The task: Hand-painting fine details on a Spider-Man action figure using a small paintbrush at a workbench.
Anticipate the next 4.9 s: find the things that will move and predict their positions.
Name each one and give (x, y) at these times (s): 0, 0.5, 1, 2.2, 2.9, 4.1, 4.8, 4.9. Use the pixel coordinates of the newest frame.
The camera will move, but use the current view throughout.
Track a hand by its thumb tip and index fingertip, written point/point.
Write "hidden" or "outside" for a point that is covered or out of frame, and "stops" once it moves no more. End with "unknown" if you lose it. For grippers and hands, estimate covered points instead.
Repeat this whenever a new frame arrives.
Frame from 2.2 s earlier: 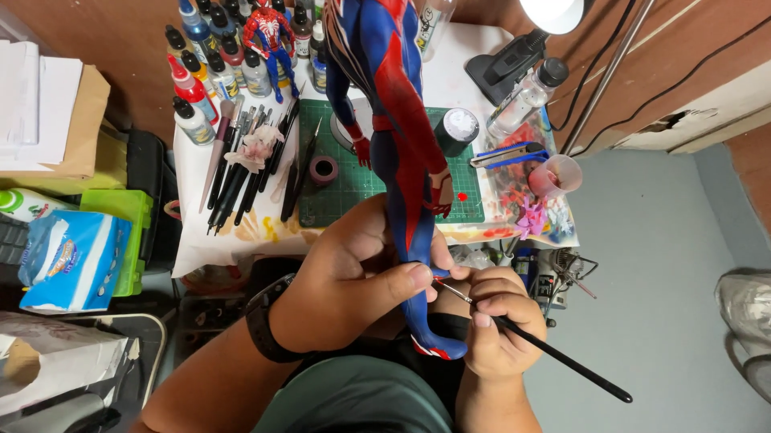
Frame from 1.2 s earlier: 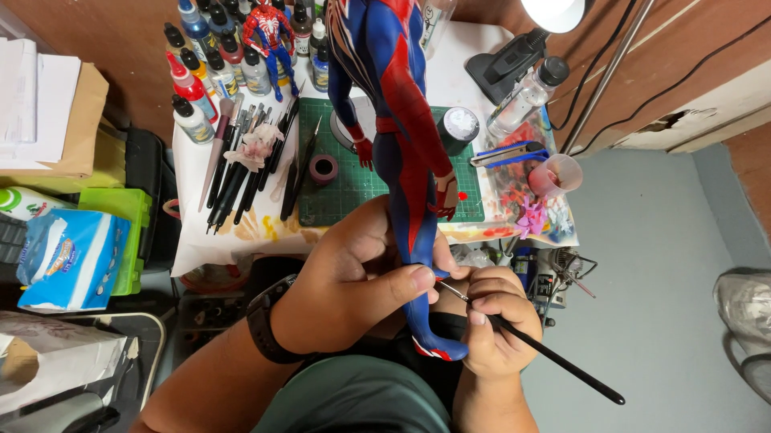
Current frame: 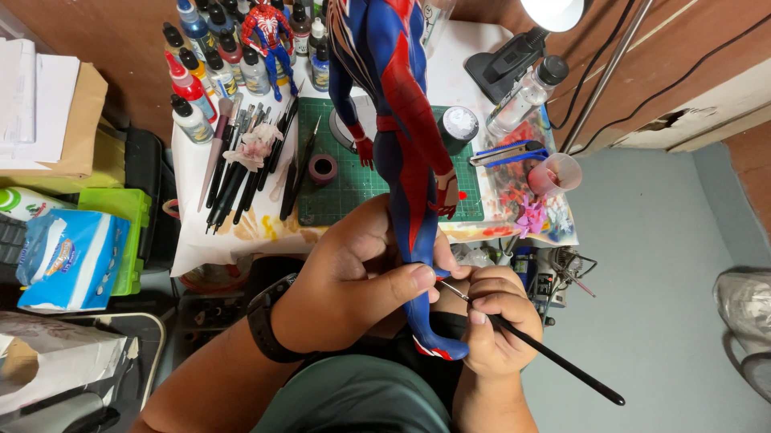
large Spider-Man action figure: (402, 141) (403, 141) (405, 142) (400, 139) (401, 139) (407, 189) (408, 219) (411, 222)
thin black paintbrush: (530, 342) (532, 342) (534, 342) (535, 341) (560, 340) (544, 357) (531, 374) (532, 375)
left hand: (431, 273)/(441, 254) (432, 273)/(442, 256) (431, 273)/(444, 256) (429, 274)/(440, 256) (429, 272)/(438, 254) (423, 317)/(443, 286) (428, 352)/(442, 340) (427, 352)/(442, 339)
right hand: (476, 310)/(474, 308) (477, 310)/(478, 308) (480, 311)/(480, 308) (484, 313)/(484, 309) (499, 299)/(501, 297) (490, 326)/(493, 322) (485, 337)/(485, 335) (483, 338)/(485, 335)

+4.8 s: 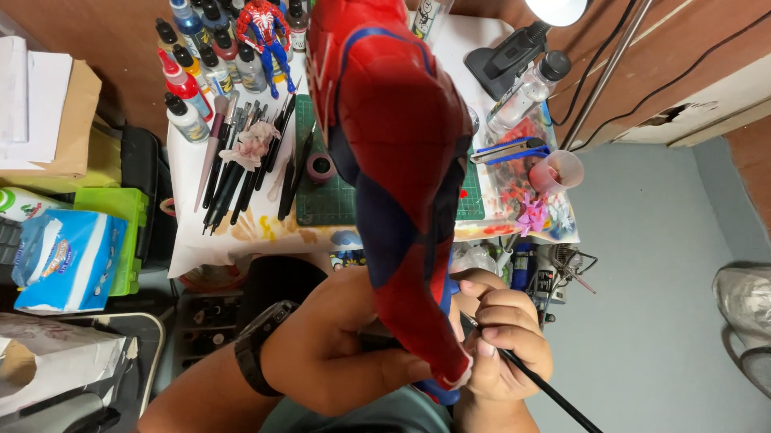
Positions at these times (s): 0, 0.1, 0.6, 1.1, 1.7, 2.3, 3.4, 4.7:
left hand: (429, 361)/(443, 347) (428, 361)/(444, 346) (428, 360)/(438, 332) (434, 361)/(444, 332) (434, 354)/(446, 326) (434, 356)/(449, 330) stops
right hand: (486, 339)/(486, 338) (485, 341)/(486, 338) (465, 343)/(482, 335) (478, 338)/(485, 334) (484, 339)/(487, 333) stops

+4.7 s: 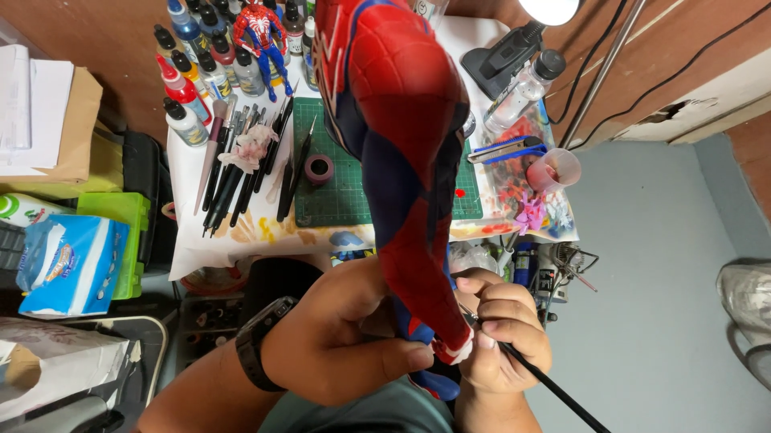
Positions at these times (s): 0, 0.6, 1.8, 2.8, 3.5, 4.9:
large Spider-Man action figure: (411, 216) (410, 216) (408, 214) (409, 212) (411, 212) (377, 169)
thin black paintbrush: (536, 373) (537, 373) (540, 375) (546, 374) (544, 374) (522, 226)
left hand: (430, 348)/(448, 327) (429, 351)/(443, 323) (426, 350)/(441, 322) (428, 349)/(442, 312) (430, 350)/(442, 311) (405, 283)/(413, 249)
right hand: (484, 332)/(488, 330) (489, 335)/(491, 333) (492, 339)/(492, 336) (496, 337)/(495, 334) (495, 334)/(494, 334) (489, 213)/(488, 207)

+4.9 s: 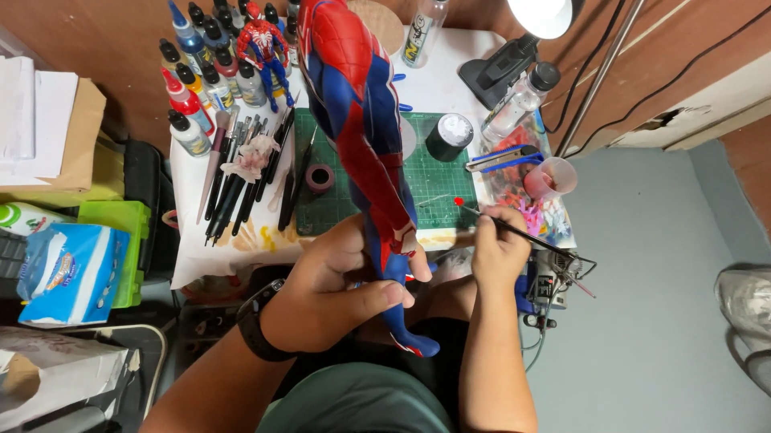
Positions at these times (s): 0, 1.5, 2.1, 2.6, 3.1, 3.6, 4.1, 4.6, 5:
large Spider-Man action figure: (378, 180) (389, 223) (387, 221) (371, 255) (366, 261) (383, 194) (380, 75) (370, 34) (368, 16)
thin black paintbrush: (520, 233) (526, 380) (531, 379) (524, 378) (523, 379) (586, 350) (563, 314) (549, 308) (541, 306)
left hand: (406, 291)/(413, 258) (413, 349)/(436, 328) (411, 349)/(443, 320) (411, 367)/(430, 354) (419, 351)/(440, 348) (414, 312)/(411, 307) (402, 171)/(407, 149) (392, 125)/(392, 116) (401, 125)/(395, 115)
right hand: (488, 220)/(487, 215) (485, 342)/(484, 339) (492, 344)/(490, 340) (495, 357)/(496, 351) (494, 356)/(495, 352) (539, 318)/(542, 317) (528, 288)/(526, 288) (515, 282)/(514, 282) (509, 283)/(509, 283)

